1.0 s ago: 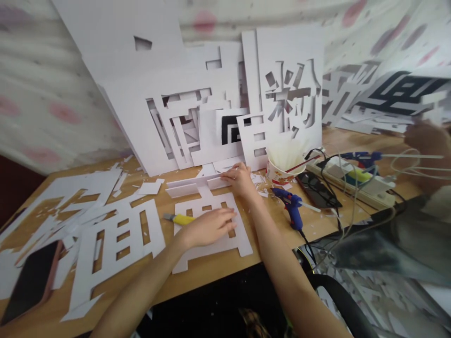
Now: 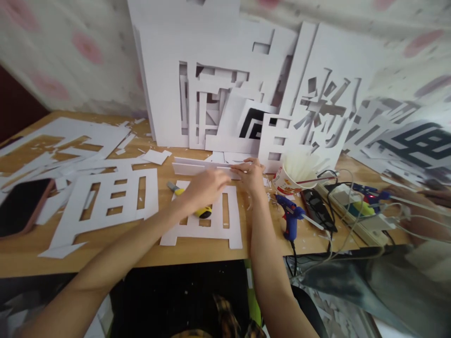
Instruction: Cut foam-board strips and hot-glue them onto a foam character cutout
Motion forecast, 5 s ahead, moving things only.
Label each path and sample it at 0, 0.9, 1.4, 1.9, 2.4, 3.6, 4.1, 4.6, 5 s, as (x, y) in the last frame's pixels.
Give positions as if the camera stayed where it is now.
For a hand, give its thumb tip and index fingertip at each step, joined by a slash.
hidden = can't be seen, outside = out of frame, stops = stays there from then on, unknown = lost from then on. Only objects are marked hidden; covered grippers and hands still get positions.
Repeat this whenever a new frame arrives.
small white foam-board strip: (230, 174) (229, 173) (229, 174) (230, 173) (227, 168) (220, 117) (207, 120) (220, 159) (221, 163)
blue hot glue gun: (290, 210) (290, 210) (290, 210) (290, 210) (290, 210) (290, 210) (308, 203) (292, 187) (292, 189)
left hand: (225, 182)/(230, 184) (224, 166)/(223, 169) (223, 166)/(224, 169) (224, 166)/(224, 169) (220, 160)/(221, 164) (211, 137)/(212, 129) (210, 139)/(213, 128) (217, 160)/(218, 160) (217, 163)/(220, 165)
right hand: (232, 167)/(230, 167) (240, 167)/(237, 168) (239, 166)/(237, 169) (238, 168)/(236, 169) (249, 167)/(245, 168) (288, 224)/(300, 227) (303, 198)/(289, 205) (316, 193)/(266, 200) (311, 197)/(263, 197)

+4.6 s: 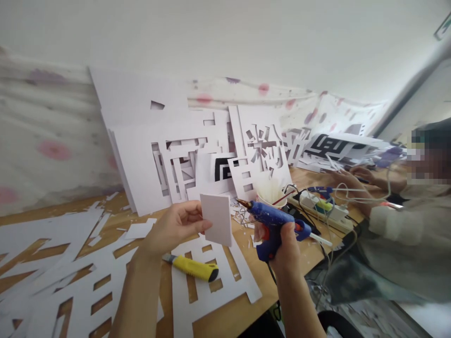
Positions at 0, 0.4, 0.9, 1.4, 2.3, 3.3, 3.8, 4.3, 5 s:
small white foam-board strip: (216, 219) (219, 222) (217, 221) (218, 220) (214, 218) (211, 215) (209, 213) (203, 204) (199, 198)
blue hot glue gun: (273, 220) (274, 221) (272, 224) (272, 227) (271, 233) (267, 236) (267, 238) stops
left hand: (216, 222)/(215, 219) (217, 225)/(218, 223) (217, 225)/(213, 225) (217, 223)/(217, 221) (214, 223)/(215, 219) (212, 219)/(214, 213) (210, 217)/(211, 211) (203, 211)/(202, 205) (199, 207)/(196, 202)
right hand: (288, 222)/(261, 237) (287, 225)/(258, 234) (280, 225)/(261, 234) (284, 230)/(255, 242) (278, 236)/(255, 245) (273, 240)/(249, 251) (271, 242)/(251, 252) (271, 241)/(251, 253) (270, 241)/(252, 255)

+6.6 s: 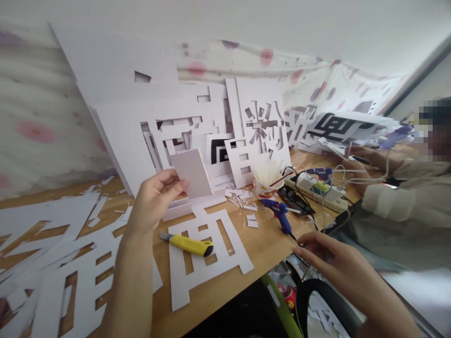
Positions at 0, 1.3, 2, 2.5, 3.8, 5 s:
small white foam-board strip: (192, 174) (221, 197) (216, 199) stops
left hand: (191, 180)/(190, 176) (216, 194)/(217, 194) (209, 196)/(209, 197) stops
right hand: (291, 244)/(297, 245) (223, 188)/(223, 191) stops

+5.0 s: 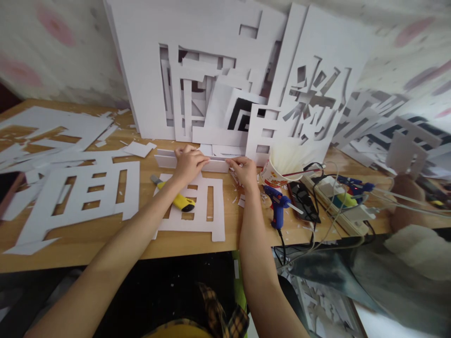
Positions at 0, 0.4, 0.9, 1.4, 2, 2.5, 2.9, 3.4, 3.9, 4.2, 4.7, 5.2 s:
left hand: (209, 160)/(210, 162) (210, 160)/(211, 162) (209, 160)/(211, 163) (205, 158)/(205, 163) (206, 158)/(205, 163) (203, 157)/(204, 161) (203, 157)/(202, 162) (206, 159)/(208, 161) (203, 160)/(209, 162) (203, 160)/(210, 163) (204, 161)/(209, 161) (198, 163)/(211, 162)

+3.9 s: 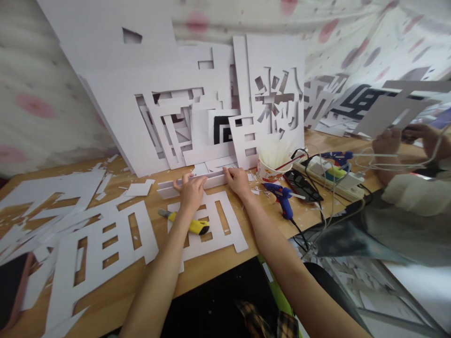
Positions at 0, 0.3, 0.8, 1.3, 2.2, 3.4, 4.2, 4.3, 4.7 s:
left hand: (203, 180)/(209, 180) (203, 181)/(209, 180) (204, 181)/(208, 179) (199, 184)/(210, 179) (197, 187)/(210, 178) (198, 186)/(211, 179) (203, 180)/(208, 182) stops

